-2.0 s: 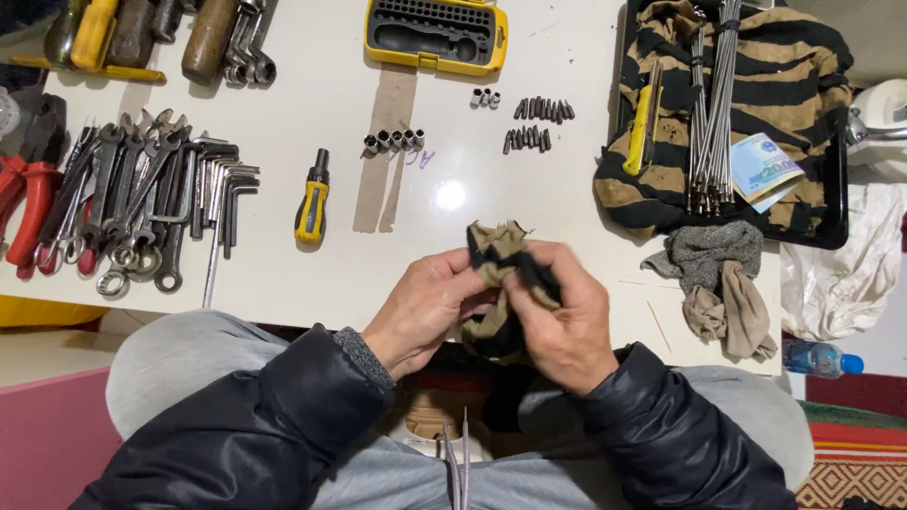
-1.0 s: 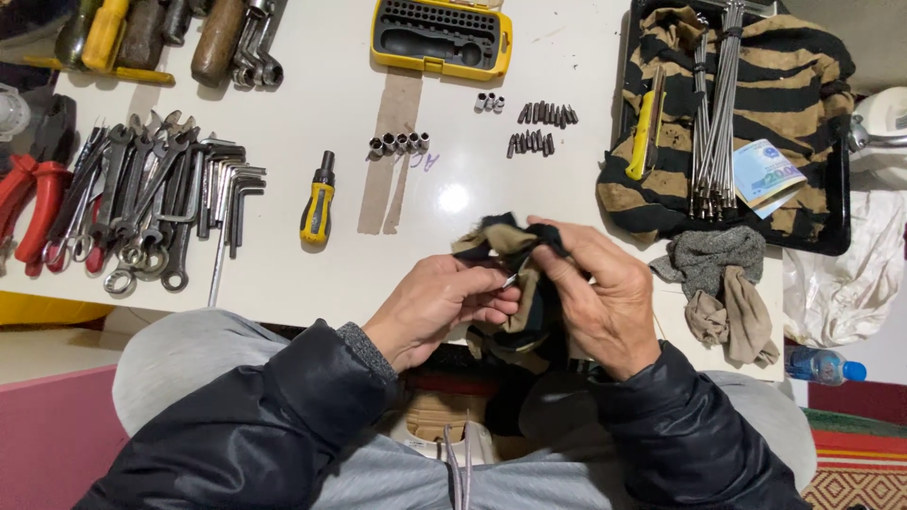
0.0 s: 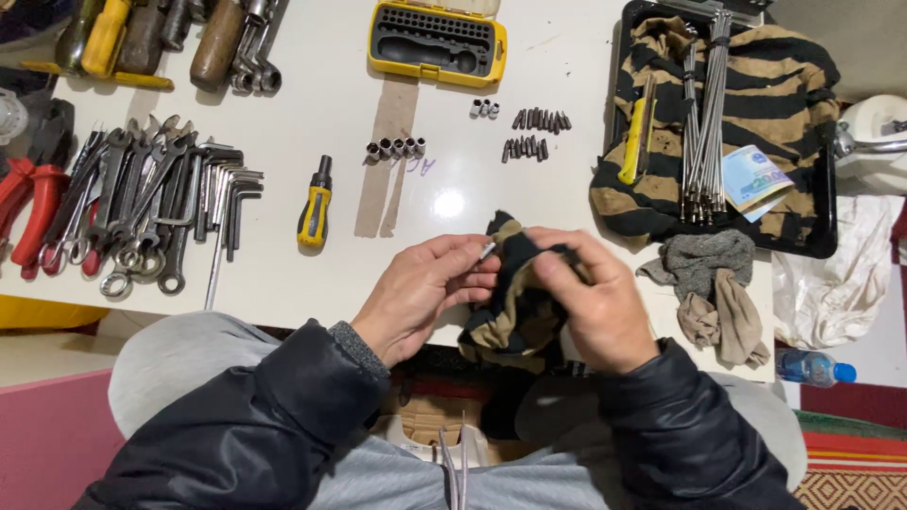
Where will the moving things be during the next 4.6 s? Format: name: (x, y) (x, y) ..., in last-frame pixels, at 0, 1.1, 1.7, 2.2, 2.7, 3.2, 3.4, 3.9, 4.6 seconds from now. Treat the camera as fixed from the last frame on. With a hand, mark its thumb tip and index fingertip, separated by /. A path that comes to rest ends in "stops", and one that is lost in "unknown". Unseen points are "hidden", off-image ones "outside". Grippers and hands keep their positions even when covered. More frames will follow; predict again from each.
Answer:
small metal socket: (488, 249) hidden (500, 268) hidden hidden hidden hidden (504, 271) hidden
left hand: (479, 246)/(492, 242) (498, 268)/(502, 268) (494, 267)/(500, 270) (492, 273)/(498, 272) (494, 270)/(498, 269) (498, 273)/(500, 277) (503, 280)/(508, 283) (499, 268)/(507, 273) (503, 285)/(508, 291)
right hand: (539, 257)/(534, 241) (522, 263)/(519, 245) (528, 262)/(533, 238) (503, 282)/(506, 246) (500, 280)/(503, 255) (502, 284)/(504, 253) (519, 264)/(520, 237) (542, 258)/(541, 235) (516, 273)/(512, 248)

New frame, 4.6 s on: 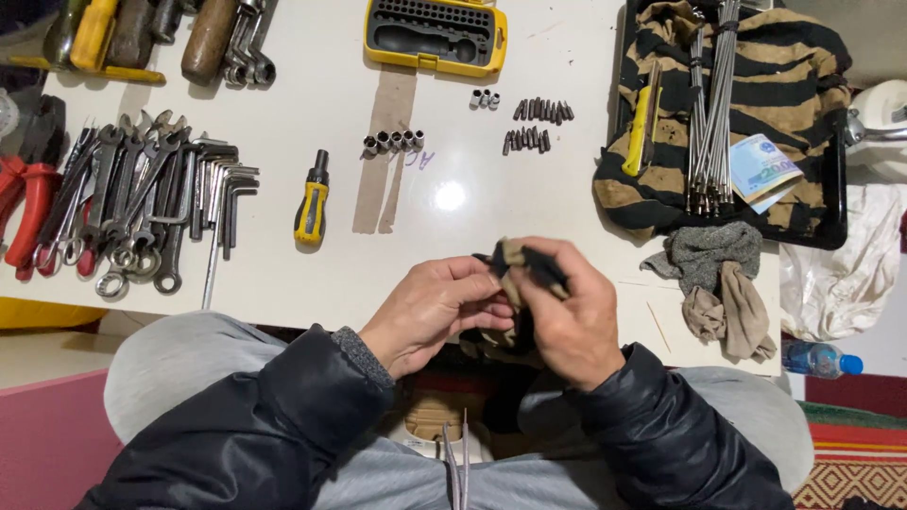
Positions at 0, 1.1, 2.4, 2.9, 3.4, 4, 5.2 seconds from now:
black and tan striped cloth: (519, 297) (508, 306) (542, 288) (523, 306) (511, 307) (506, 311) (510, 305)
left hand: (504, 281)/(509, 287) (489, 264)/(493, 260) (493, 248)/(494, 257) (498, 260)/(500, 265) (496, 266)/(497, 269) (492, 271)/(495, 278) (491, 255)/(501, 280)
right hand: (517, 269)/(513, 243) (515, 273)/(504, 281) (578, 229)/(556, 213) (512, 270)/(505, 257) (515, 291)/(511, 268) (484, 305)/(495, 287) (505, 283)/(500, 257)

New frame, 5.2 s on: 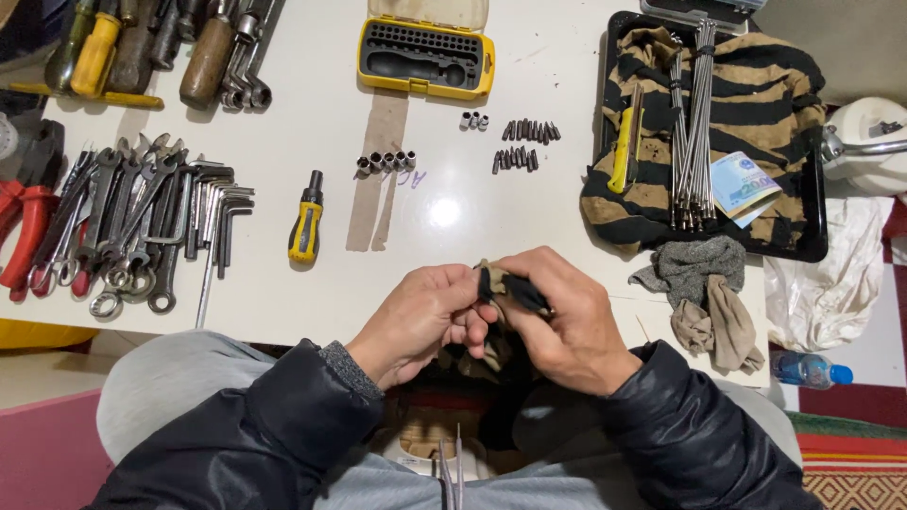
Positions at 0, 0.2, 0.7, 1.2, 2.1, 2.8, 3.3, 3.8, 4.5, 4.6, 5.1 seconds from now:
black and tan striped cloth: (502, 320) (511, 326) (506, 321) (511, 331) (520, 334) (518, 302) (504, 314) (514, 334) (515, 337) (517, 342) (506, 322)
left hand: (483, 271)/(493, 296) (490, 283)/(496, 301) (486, 288)/(497, 296) (492, 294)/(492, 301) (492, 284)/(487, 283) (470, 256)/(481, 251) (484, 268)/(483, 260) (500, 293)/(503, 288) (493, 288)/(495, 286) (496, 289)/(496, 291) (475, 263)/(486, 286)
right hand: (497, 299)/(492, 273) (509, 286)/(496, 275) (501, 293)/(498, 279) (507, 294)/(499, 290) (510, 278)/(508, 271) (557, 238)/(541, 226) (513, 272)/(499, 243) (510, 285)/(503, 273) (505, 295)/(504, 283) (503, 294)/(500, 282) (511, 284)/(516, 257)

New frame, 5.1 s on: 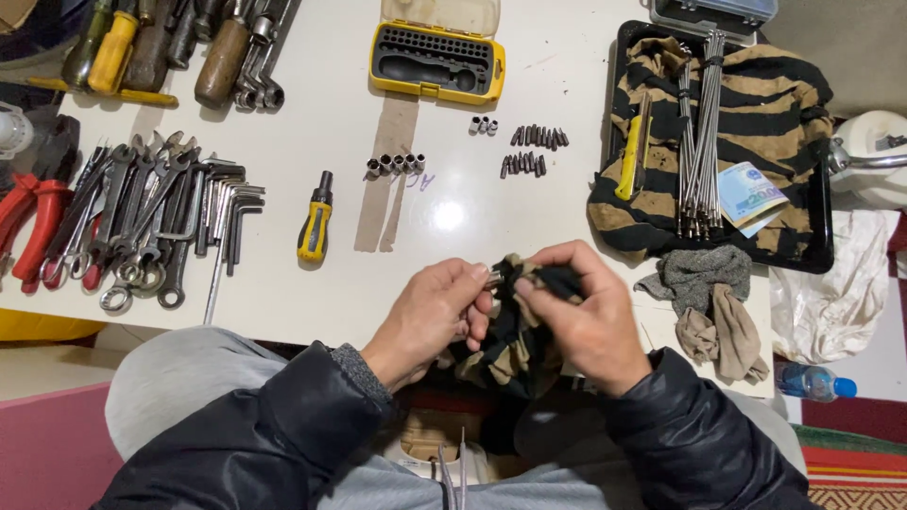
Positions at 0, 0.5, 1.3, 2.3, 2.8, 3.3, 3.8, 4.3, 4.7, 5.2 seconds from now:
black and tan striped cloth: (513, 326) (519, 330) (524, 338) (517, 325) (525, 319) (517, 328) (522, 343) (502, 344) (522, 344) (523, 344)
small metal socket: (492, 279) (499, 279) hidden (498, 284) (502, 286) (495, 274) (504, 289) (495, 302) (508, 295) (507, 294)
left hand: (484, 266)/(494, 290) (491, 276)/(496, 280) (501, 289)/(503, 297) (498, 281)/(498, 286) (495, 279)/(498, 285) (488, 268)/(495, 277) (496, 286)/(503, 289) (491, 284)/(490, 303) (499, 299)/(502, 291) (501, 294)/(503, 293)
right hand: (520, 288)/(524, 262) (521, 289)/(512, 268) (519, 305)/(510, 286) (521, 281)/(515, 262) (538, 267)/(535, 248) (528, 274)/(531, 260) (512, 303)/(505, 281) (511, 309)/(503, 299) (512, 307)/(506, 293) (510, 308)/(510, 285)

